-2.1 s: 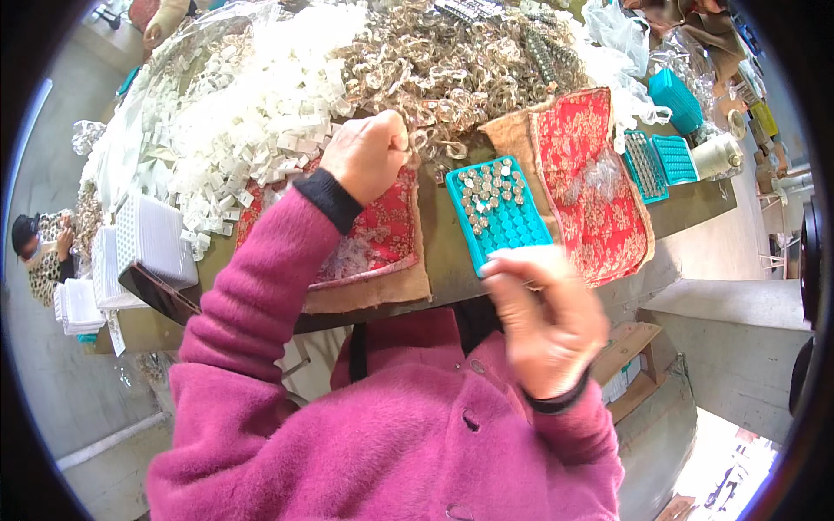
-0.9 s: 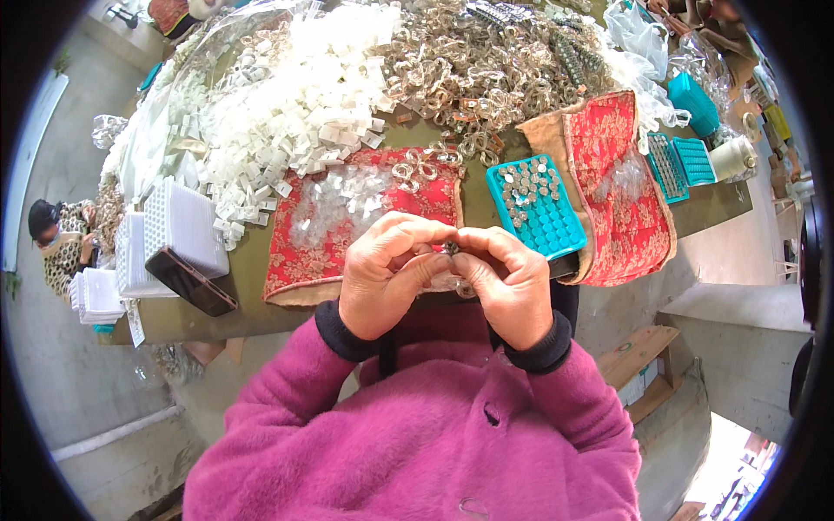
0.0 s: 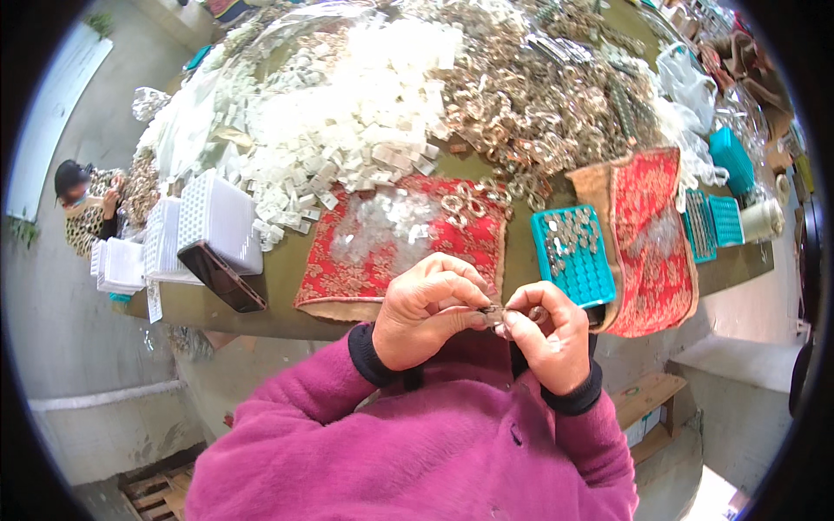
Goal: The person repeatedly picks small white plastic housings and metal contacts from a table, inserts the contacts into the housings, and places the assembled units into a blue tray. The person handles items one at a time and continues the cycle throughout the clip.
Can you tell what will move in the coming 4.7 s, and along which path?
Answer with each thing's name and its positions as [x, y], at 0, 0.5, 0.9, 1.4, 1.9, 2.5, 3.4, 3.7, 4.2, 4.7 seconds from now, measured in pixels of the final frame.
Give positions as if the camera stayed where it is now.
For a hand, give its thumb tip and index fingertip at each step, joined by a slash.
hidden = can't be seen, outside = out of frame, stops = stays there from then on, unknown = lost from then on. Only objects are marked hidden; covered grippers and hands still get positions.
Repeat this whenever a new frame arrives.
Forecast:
coiled LED wire string: [511, 323] [492, 319] [493, 334] [501, 346] [517, 337] [515, 347] [525, 355] [534, 362] [535, 305] [542, 321]
white plastic battery housing: hidden hidden [380, 186] [466, 237] [491, 316] [491, 320] [502, 319] [515, 309] [519, 290] [537, 285]
white plastic battery housing: hidden hidden [375, 205] [483, 251] stops
left hand: [481, 323]/[481, 306] [392, 205]/[401, 186] [373, 191]/[369, 185] [470, 249]/[461, 230] [488, 301]/[492, 291] [498, 334]/[503, 303] [508, 330]/[516, 308] [513, 317]/[526, 303] [522, 305]/[532, 289] [535, 310]/[546, 288]
right hand: [505, 317]/[509, 311] [487, 312]/[488, 297] [488, 317]/[491, 309] [497, 324]/[500, 317] [517, 323]/[527, 315] [509, 334]/[518, 320] [528, 329]/[533, 329] [535, 328]/[538, 327] [557, 278]/[562, 260] [555, 306]/[560, 295]

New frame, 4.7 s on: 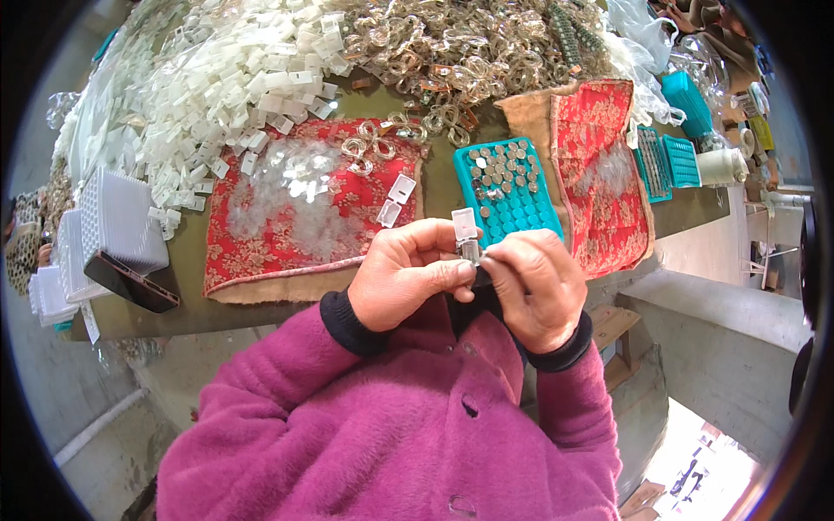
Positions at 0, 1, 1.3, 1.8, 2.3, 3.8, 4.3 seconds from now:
coiled LED wire string: [477, 277] [469, 305] [471, 295] [471, 281] [472, 267] [478, 353] [455, 350]
white plastic battery housing: [467, 234] [466, 257] [464, 257] [477, 266] [456, 233] [450, 308] [439, 311]
left hand: [467, 265]/[478, 237] [464, 282]/[481, 265] [466, 283]/[479, 262] [462, 287]/[477, 266] [448, 255]/[467, 237] [442, 323]/[457, 287] [435, 326]/[439, 297]
right hand: [491, 258]/[496, 247] [491, 284]/[496, 272] [490, 285]/[493, 276] [485, 276]/[493, 290] [498, 226]/[501, 210] [466, 309]/[455, 320] [444, 313]/[447, 325]

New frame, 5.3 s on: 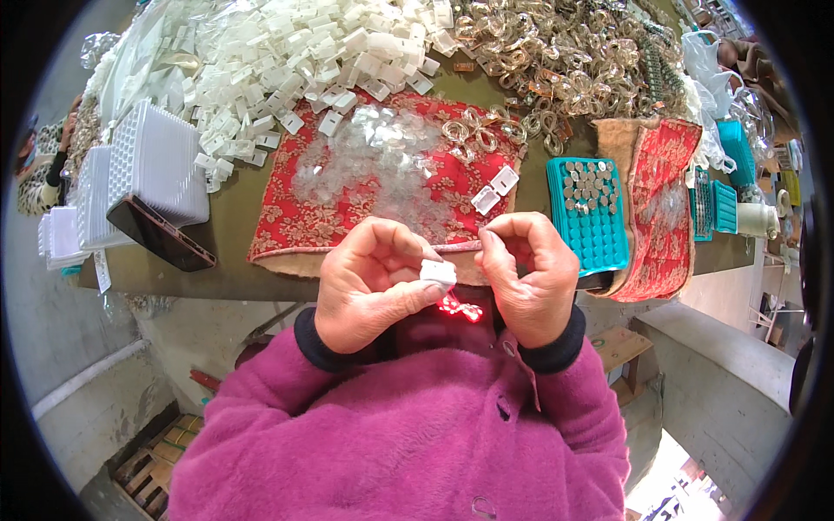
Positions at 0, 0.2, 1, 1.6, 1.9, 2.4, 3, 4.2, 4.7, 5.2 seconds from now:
coiled LED wire string: [459, 307] [463, 326] [452, 352] [448, 315] hidden hidden hidden hidden hidden hidden
white plastic battery housing: [438, 274] [448, 281] [491, 316] [464, 258] hidden hidden hidden hidden hidden hidden
white plastic battery housing: [495, 190] [495, 190] [495, 190] [495, 190] [495, 190] [495, 190] [495, 190] [495, 190] [495, 190] [492, 231]
coiled LED wire string: [460, 138] [460, 138] [460, 138] [460, 138] [460, 138] [435, 115] [489, 244] [548, 300] [547, 287] [550, 297]
left hand: [433, 290]/[419, 244] [439, 294]/[430, 253] [479, 317]/[489, 298] [456, 276]/[481, 244] outside [429, 100]/[428, 104] [485, 284]/[479, 259] [491, 302]/[500, 285] [488, 239]/[487, 201] [491, 253]/[502, 228]
right hand: [488, 237]/[494, 229] [494, 255]/[494, 236] [501, 312]/[510, 311] [497, 309]/[486, 271] [487, 297]/[476, 285] [486, 290]/[475, 282] [490, 234]/[475, 219] [522, 294]/[524, 284] [521, 285]/[528, 267] [530, 294]/[541, 286]

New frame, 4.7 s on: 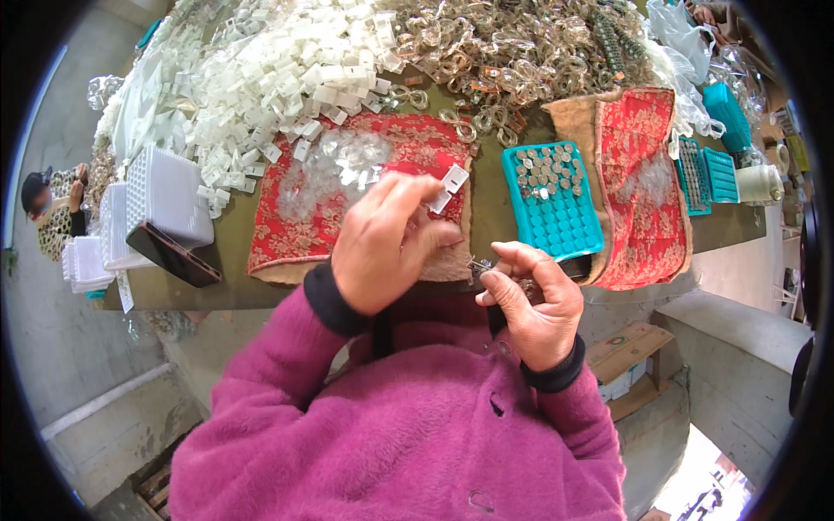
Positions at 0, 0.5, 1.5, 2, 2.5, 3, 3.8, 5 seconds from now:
white plastic battery housing: [448, 188] [442, 227] [447, 284] [454, 287] [469, 270] [470, 240] [498, 225] [497, 229]
coiled LED wire string: [511, 277] [512, 287] [513, 301] [513, 308] [501, 315] [499, 257] [516, 256] [519, 269]
left hand: [448, 236]/[441, 200] [448, 249]/[458, 224] [455, 305]/[463, 267] [464, 298]/[469, 267] [474, 286]/[487, 263] [477, 255]/[491, 237] [502, 249]/[511, 233] [494, 246]/[510, 232]
right hand: [486, 277]/[490, 259] [493, 285]/[500, 276] [476, 301]/[471, 291] [484, 294]/[495, 287] [505, 286]/[509, 272] [546, 221]/[549, 189] [545, 208]/[543, 190] [567, 229]/[574, 219]

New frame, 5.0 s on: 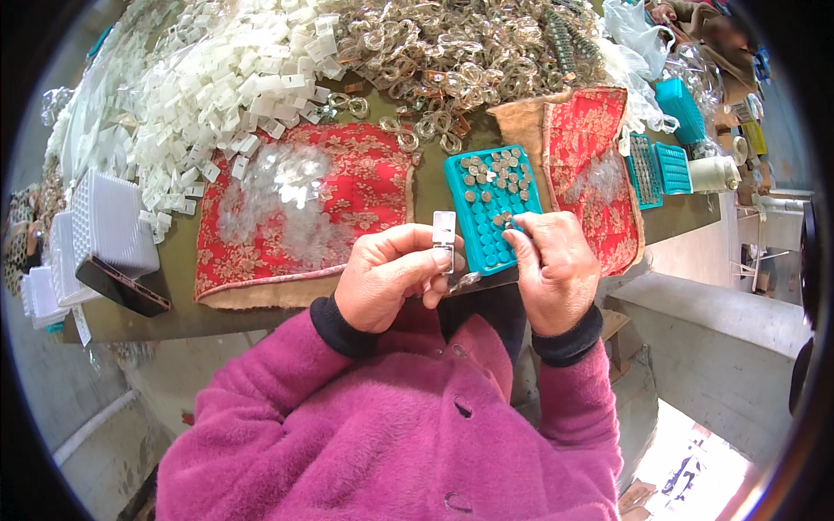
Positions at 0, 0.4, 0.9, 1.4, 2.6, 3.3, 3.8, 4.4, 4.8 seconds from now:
white plastic battery housing: [443, 240] [451, 241] [457, 263] [449, 283] [421, 311] [323, 288] [344, 290] [405, 305] [427, 310]
coiled LED wire string: [468, 279] [473, 269] [469, 290] [460, 315] [443, 347] [366, 307] [366, 326] [372, 343] [389, 343]
left hand: [440, 257]/[457, 241] [448, 268]/[462, 239] [453, 297]/[459, 261] [449, 314]/[460, 293] [413, 324]/[423, 297] [329, 301]/[318, 276] [346, 305]/[322, 272] [387, 306]/[396, 279] [412, 310]/[421, 288]
right hand: [515, 234]/[522, 224] [509, 240]/[518, 234] [476, 290]/[478, 276] [472, 296]/[478, 287] [431, 314]/[432, 323] [389, 228]/[388, 211] [388, 252]/[389, 237] [427, 309]/[434, 295] [440, 313]/[451, 308]

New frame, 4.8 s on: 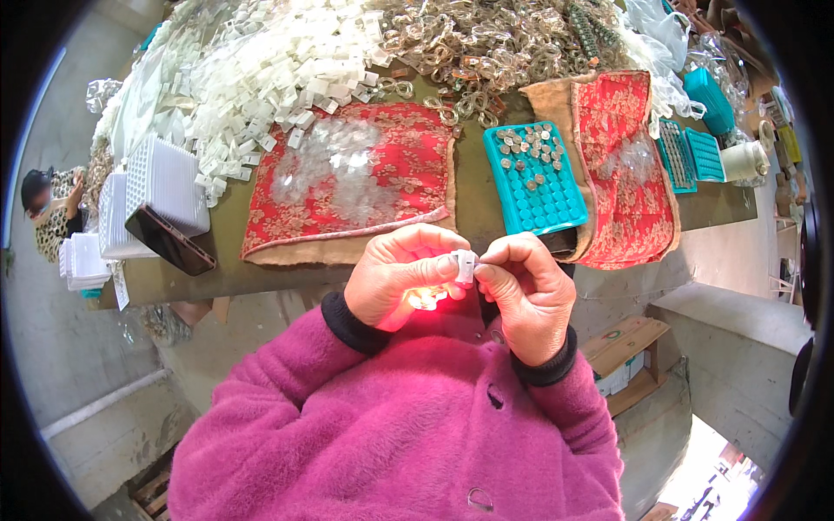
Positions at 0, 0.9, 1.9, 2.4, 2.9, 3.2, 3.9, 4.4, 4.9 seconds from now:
coiled LED wire string: [397, 87] [397, 87] [398, 87] [445, 175] [449, 294] [473, 291] [464, 277] [466, 256] [465, 250]
white plastic battery housing: hidden hidden hidden hidden hidden hidden hidden [305, 121] [342, 180]
left hand: [449, 263]/[459, 245] [444, 264]/[455, 252] [374, 100]/[381, 80] [402, 189]/[418, 169] [438, 263]/[448, 245] [441, 282]/[444, 261] [437, 284]/[433, 261] [304, 138]/[297, 122] [341, 187]/[344, 170]
right hand: [477, 271]/[487, 265] [467, 270]/[478, 262] [429, 251]/[424, 246] [431, 269]/[444, 203] [458, 272]/[459, 256] [458, 278]/[457, 267] [449, 272]/[445, 251] [450, 256]/[448, 242] [455, 251]/[456, 239]

